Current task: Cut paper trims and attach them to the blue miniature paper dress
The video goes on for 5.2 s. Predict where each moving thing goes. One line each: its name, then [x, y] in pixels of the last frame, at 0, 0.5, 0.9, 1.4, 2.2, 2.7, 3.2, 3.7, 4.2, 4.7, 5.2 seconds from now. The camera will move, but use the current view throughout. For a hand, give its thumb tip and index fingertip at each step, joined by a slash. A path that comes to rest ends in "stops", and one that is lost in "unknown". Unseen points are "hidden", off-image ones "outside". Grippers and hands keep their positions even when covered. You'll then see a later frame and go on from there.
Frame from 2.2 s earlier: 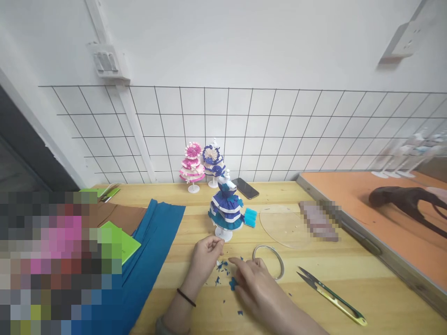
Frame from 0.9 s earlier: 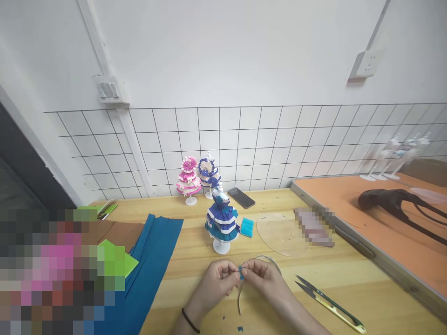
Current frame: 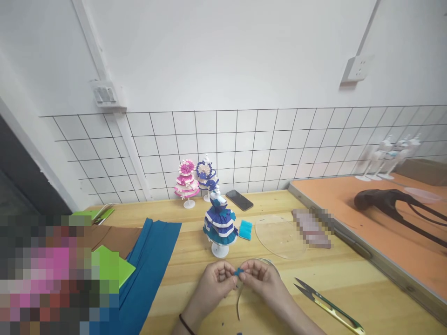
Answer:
small teal paper star: [239, 272] [226, 258] [221, 256] [215, 247] [217, 247] [218, 248] hidden hidden hidden hidden hidden
left hand: [241, 277]/[237, 278] [214, 248]/[216, 247] [216, 246]/[215, 250] [216, 248]/[215, 252] [215, 247]/[215, 253] [215, 245]/[215, 254] [217, 244]/[215, 251] [223, 249]/[220, 254] [224, 250]/[220, 255] [223, 251]/[219, 257] [219, 252]/[216, 253]
right hand: [241, 275]/[240, 274] [229, 259]/[230, 259] [223, 257]/[224, 258] [217, 246]/[218, 248] [216, 244]/[220, 245] [218, 251]/[222, 247] [244, 288]/[243, 287] [250, 288]/[250, 291] [250, 228]/[248, 224] [213, 192]/[211, 199] [217, 190]/[217, 197]

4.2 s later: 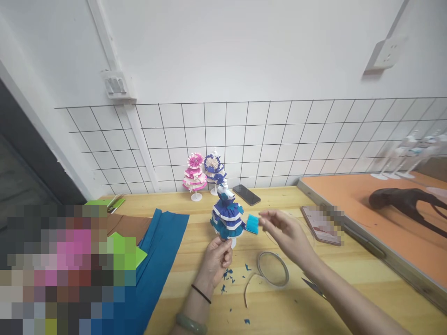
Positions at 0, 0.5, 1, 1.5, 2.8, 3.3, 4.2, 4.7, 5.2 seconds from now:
left hand: [233, 241]/[228, 246] [232, 243]/[227, 248] [228, 243]/[225, 244] [226, 237]/[224, 242] [211, 233]/[210, 242] [209, 233]/[212, 253] [230, 250]/[230, 247] [233, 255]/[234, 267] [230, 254]/[237, 263]
right hand: [261, 221]/[258, 217] [224, 184]/[222, 191] [228, 182]/[227, 189] [229, 181]/[229, 187] [235, 180]/[232, 174] [311, 229]/[309, 219] [301, 239]/[293, 231] [303, 246]/[293, 241] [302, 250]/[297, 258]

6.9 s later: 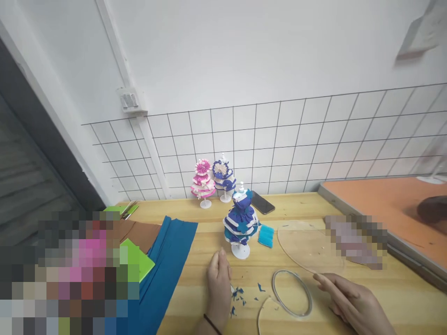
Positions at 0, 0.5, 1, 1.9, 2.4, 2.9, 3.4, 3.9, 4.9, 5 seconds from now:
thin roll of double-sided tape: [291, 292] hidden hidden [292, 280] [292, 279] [292, 280] [293, 281] [291, 278] [291, 274] [288, 276]
bunch of small paper scraps: [238, 296] [238, 296] [236, 298] [223, 291] [216, 287] [223, 290] [219, 288] [215, 285] [208, 280] [208, 280]
left hand: [224, 251]/[228, 271] [231, 295]/[234, 301] [228, 280]/[232, 292] [247, 294]/[246, 304] [258, 306]/[256, 311] outside outside/[251, 308] [235, 291]/[235, 271] [279, 294]/[276, 299] [277, 292]/[276, 301]

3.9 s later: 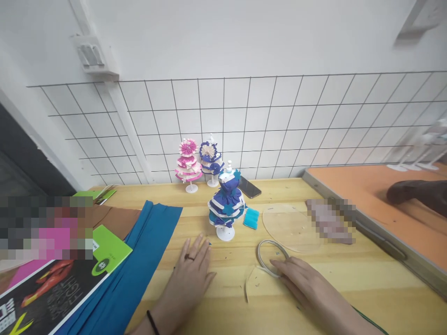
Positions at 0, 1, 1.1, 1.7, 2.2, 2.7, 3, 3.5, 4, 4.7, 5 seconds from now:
left hand: [217, 273]/[219, 253] [262, 274]/[259, 279] [259, 272]/[258, 280] [239, 247]/[231, 268] [227, 229]/[224, 226] [225, 224]/[224, 227] [226, 226]/[225, 227] [209, 215]/[215, 219] [215, 219]/[214, 221] [209, 217]/[213, 222] [212, 221]/[214, 222]
right hand: [288, 279]/[270, 264] [281, 277]/[269, 262] [280, 277]/[268, 263] [281, 278]/[287, 288] [282, 278]/[272, 274] stops

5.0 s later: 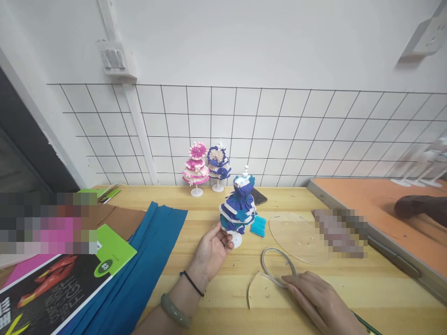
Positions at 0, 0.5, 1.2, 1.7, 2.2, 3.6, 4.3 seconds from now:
blue miniature paper dress on white stand: [239, 207] [239, 207] [237, 208] [240, 199] [236, 202] [231, 202] [232, 200]
left hand: [223, 225]/[224, 227] [216, 220]/[221, 225] [205, 217]/[208, 223] [206, 217]/[208, 224] [213, 214]/[211, 218] [184, 207]/[188, 208] [184, 209]/[190, 211]
right hand: [294, 291]/[280, 284] [297, 269]/[286, 261] [236, 168]/[249, 181] [248, 160]/[248, 167] [240, 165]/[240, 173] [237, 167]/[228, 167] [234, 165]/[226, 167]

